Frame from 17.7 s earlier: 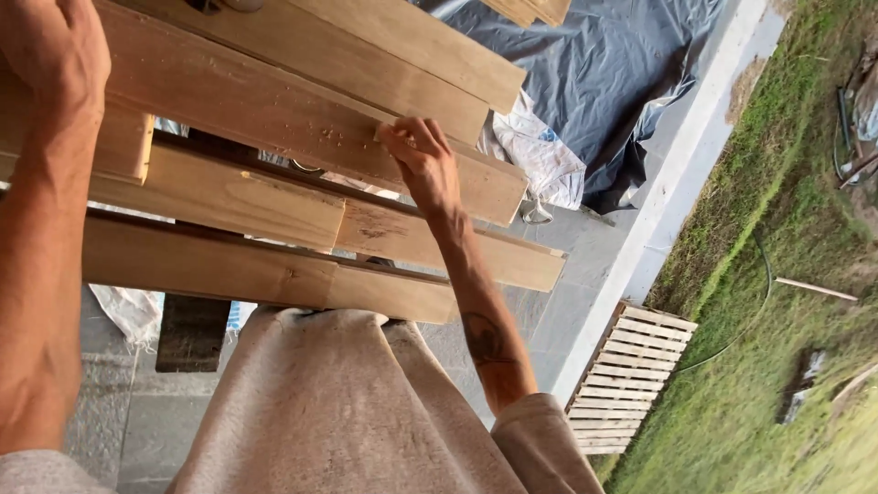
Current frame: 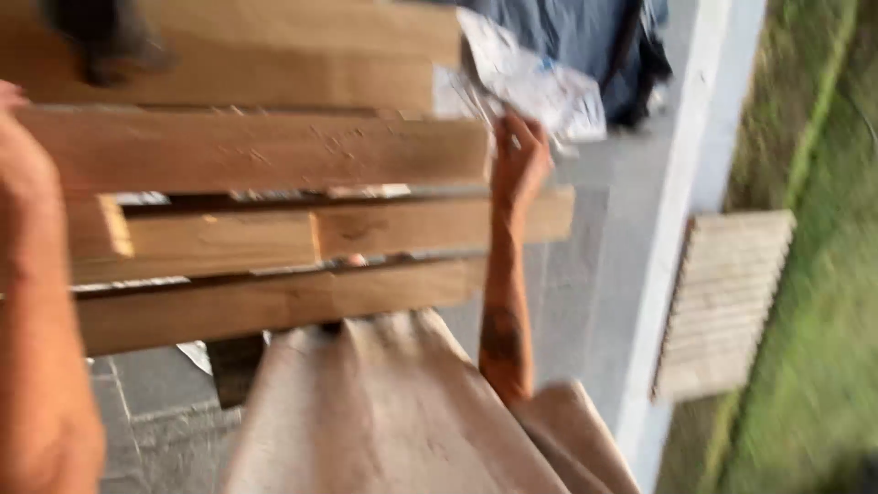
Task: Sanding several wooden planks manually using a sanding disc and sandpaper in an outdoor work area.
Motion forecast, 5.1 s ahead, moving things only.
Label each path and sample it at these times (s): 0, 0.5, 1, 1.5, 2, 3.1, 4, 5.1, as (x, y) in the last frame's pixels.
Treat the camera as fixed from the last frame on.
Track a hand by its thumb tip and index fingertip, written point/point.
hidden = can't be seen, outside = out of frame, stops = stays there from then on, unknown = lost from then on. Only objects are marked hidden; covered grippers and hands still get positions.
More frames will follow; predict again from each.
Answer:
small folded sandpaper piece: hidden hidden (679, 174) (660, 180) hidden hidden hidden hidden
left hand: (3, 90)/(26, 91) (80, 98)/outside (459, 187)/(465, 183) (589, 299)/(586, 277) (388, 378)/(411, 320) outside outside outside
right hand: (502, 133)/(500, 119) (589, 197)/(596, 191) (672, 172)/(688, 163) (654, 179)/(670, 170) (411, 389)/(400, 384) outside unknown

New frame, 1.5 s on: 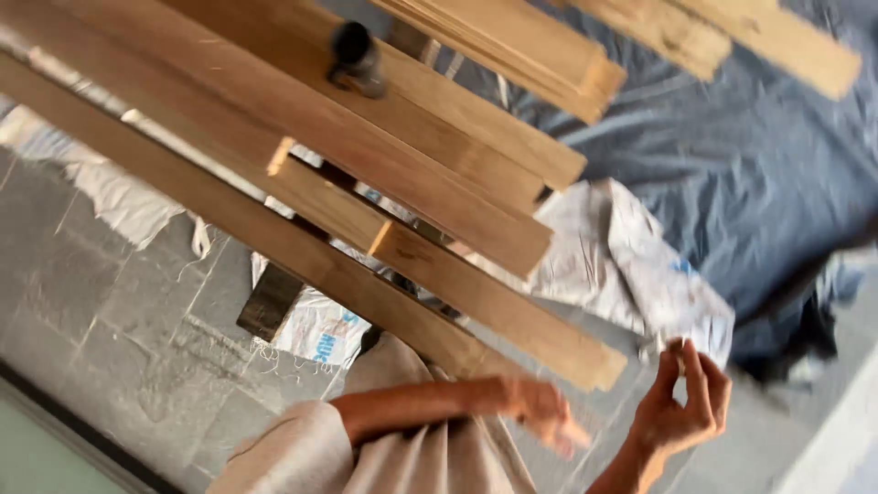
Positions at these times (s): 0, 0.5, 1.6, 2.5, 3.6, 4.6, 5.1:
small folded sandpaper piece: (676, 349) hidden hidden hidden hidden outside outside
yellow folded sanding disc: hidden hidden outside outside outside (140, 22) hidden
left hand: (570, 455)/(586, 440) (340, 343)/(393, 328) (132, 308)/(143, 325) (39, 165)/(43, 190) outside/(3, 105) outside/(15, 10) outside/(186, 2)
right hand: (672, 346)/(689, 343) (348, 362)/(342, 348) outside outside outside/(6, 85) (188, 64)/(174, 27) (418, 197)/(404, 158)

